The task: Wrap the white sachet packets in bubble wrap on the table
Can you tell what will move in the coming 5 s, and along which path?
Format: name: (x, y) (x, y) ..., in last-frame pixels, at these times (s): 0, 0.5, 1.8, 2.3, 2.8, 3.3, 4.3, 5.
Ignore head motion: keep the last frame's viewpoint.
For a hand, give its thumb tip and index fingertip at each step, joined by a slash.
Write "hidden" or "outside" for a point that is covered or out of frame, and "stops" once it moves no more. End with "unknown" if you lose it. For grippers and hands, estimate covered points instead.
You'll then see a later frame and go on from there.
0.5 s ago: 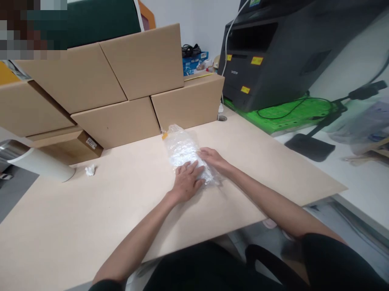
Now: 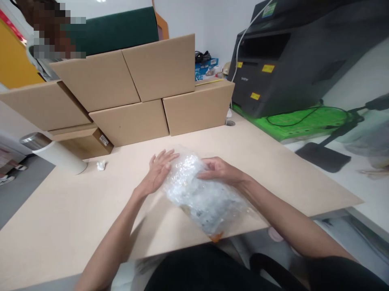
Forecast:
clear bubble wrap sheet: (201, 194) (185, 180) (186, 180) (183, 179) (182, 180) (185, 177) (170, 167) (164, 170)
white and yellow sachet packet: (196, 190) (184, 179) (185, 180) (183, 180) (182, 180) (183, 176) (149, 173) (157, 182)
left hand: (173, 164)/(179, 156) (167, 170)/(173, 170) (176, 193)/(170, 165) (180, 201)/(170, 164) (177, 195)/(168, 163) (179, 192)/(173, 164) (135, 183)/(135, 185) (104, 220)/(68, 220)
right hand: (200, 178)/(195, 173) (182, 159)/(186, 162) (190, 181)/(184, 158) (198, 191)/(185, 162) (196, 191)/(184, 162) (192, 165)/(190, 153) (192, 163)/(189, 153) (198, 159)/(198, 152)

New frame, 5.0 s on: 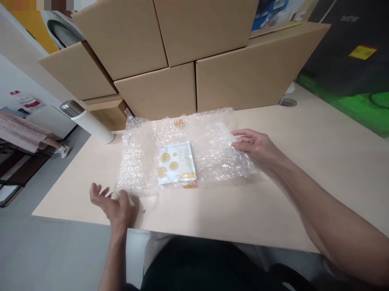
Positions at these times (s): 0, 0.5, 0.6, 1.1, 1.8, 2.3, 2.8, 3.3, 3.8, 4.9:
clear bubble wrap sheet: (185, 151) (187, 156) (188, 156) (186, 158) (180, 159) (191, 156) (189, 158) (208, 147) (206, 147) (196, 160)
white and yellow sachet packet: (176, 163) (176, 164) (166, 166) (145, 171) (136, 173) (172, 168) (167, 170) (208, 156) (205, 158) (195, 158)
left hand: (125, 188)/(96, 182) (161, 172)/(160, 181) (150, 174)/(150, 182) (128, 179)/(129, 186) (123, 175)/(127, 174) (181, 172)/(181, 167) (154, 166)/(146, 155) (223, 171)/(223, 157) (222, 171)/(219, 154) (187, 157)/(174, 141)
right hand: (232, 144)/(231, 135) (228, 150)/(231, 143) (228, 151)/(230, 143) (220, 144)/(218, 134) (144, 184)/(144, 179) (191, 167)/(188, 169) (173, 169)/(179, 176) (229, 156)/(225, 158) (205, 142)/(212, 144) (205, 144)/(201, 138)

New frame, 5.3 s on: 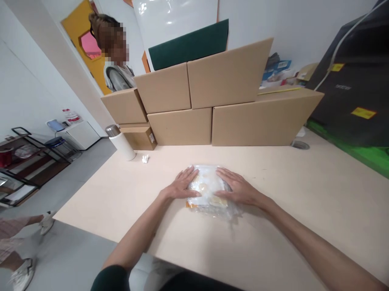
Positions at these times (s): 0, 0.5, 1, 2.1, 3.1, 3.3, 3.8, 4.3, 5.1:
clear bubble wrap sheet: (210, 190) (209, 187) (212, 190) (204, 192) (199, 185) (203, 187) (202, 188) (205, 188) (194, 188)
white and yellow sachet packet: (208, 187) (208, 185) (207, 186) (179, 189) (187, 195) (190, 196) (165, 193) (160, 194) (153, 195)
left hand: (201, 196)/(198, 170) (200, 204)/(199, 170) (216, 225)/(214, 186) (157, 198)/(137, 185) (150, 203)/(151, 202) (177, 199)/(174, 204) (148, 196)/(147, 204) (144, 197)/(144, 202) (144, 192)/(145, 194)
right hand: (214, 193)/(214, 173) (215, 201)/(214, 173) (235, 177)/(236, 173) (254, 179)/(259, 171) (240, 194)/(242, 193) (240, 196)/(240, 193) (246, 198)/(249, 185) (273, 193)/(279, 186) (155, 199)/(158, 204)

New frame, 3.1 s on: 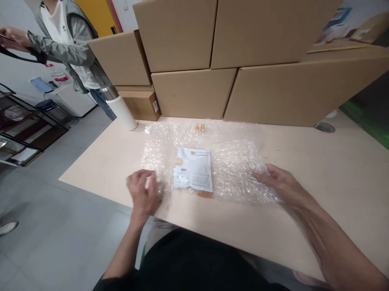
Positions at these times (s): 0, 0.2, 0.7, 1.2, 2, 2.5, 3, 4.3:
clear bubble wrap sheet: (208, 160) (210, 163) (209, 163) (210, 163) (201, 163) (214, 162) (218, 162) (232, 156)
white and yellow sachet packet: (193, 169) (196, 170) (169, 166) (164, 166) (157, 167) (194, 168) (190, 170) (232, 164)
left hand: (154, 175)/(156, 173) (182, 172)/(177, 176) (151, 168)/(151, 175) (147, 168)/(147, 173) (147, 164)/(148, 165) (200, 167)/(204, 167) (180, 163)/(171, 155) (242, 182)/(248, 170)
right hand: (252, 172)/(252, 171) (250, 174)/(249, 171) (256, 176)/(260, 163) (290, 172)/(296, 166) (160, 171)/(162, 176) (206, 168)/(202, 168) (195, 165)/(198, 173) (236, 134)/(234, 141)

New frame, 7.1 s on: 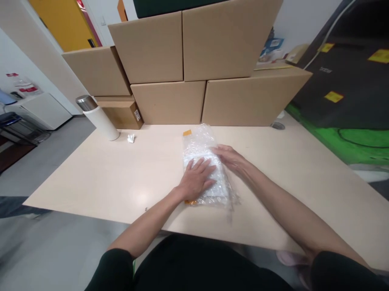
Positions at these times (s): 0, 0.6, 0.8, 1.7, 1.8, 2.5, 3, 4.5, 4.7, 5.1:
clear bubble wrap sheet: (207, 167) (212, 182) (211, 184) (203, 166) (200, 167) (197, 167) (199, 164) (203, 161) (200, 159) (195, 158)
white and yellow sachet packet: (207, 178) (209, 180) (208, 178) (202, 165) (200, 165) (198, 166) (198, 166) (200, 160) (198, 159) (183, 158)
left hand: (215, 181)/(216, 168) (203, 176)/(202, 145) (197, 169)/(200, 151) (199, 169)/(196, 151) (196, 168)/(196, 152) (202, 191)/(200, 161) (192, 182)/(193, 155) (199, 183)/(198, 154) (198, 177)/(203, 163) (171, 150)/(173, 141)
right hand: (208, 148)/(211, 148) (216, 162)/(223, 135) (217, 150)/(222, 135) (210, 145)/(210, 146) (211, 147)/(212, 146) (200, 175)/(197, 158) (203, 185)/(199, 159) (223, 156)/(217, 148) (219, 158)/(216, 149) (215, 160)/(217, 148)

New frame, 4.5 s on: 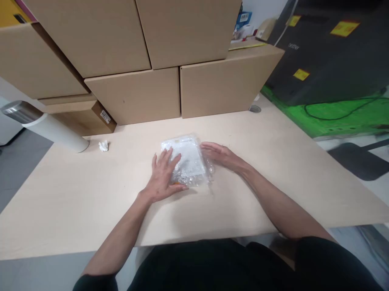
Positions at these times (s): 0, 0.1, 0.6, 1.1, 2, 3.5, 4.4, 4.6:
clear bubble wrap sheet: (187, 162) (184, 160) (179, 162) (178, 167) (196, 165) (185, 166) (180, 167) (180, 167)
white and yellow sachet packet: (185, 159) (183, 158) (167, 161) (154, 167) (168, 175) (139, 179) (136, 183) (134, 183)
left hand: (187, 186)/(181, 155) (185, 179)/(188, 163) (149, 161)/(151, 147) (140, 175)/(145, 165) (147, 199)/(147, 183) (117, 187)/(118, 192) (119, 193)/(114, 189) (120, 192)/(116, 191)
right hand: (207, 153)/(201, 144) (204, 155)/(199, 145) (199, 159)/(200, 144) (220, 145)/(220, 135) (221, 151)/(213, 154) (226, 153)/(221, 157) (147, 179)/(141, 170) (148, 185)/(144, 179)

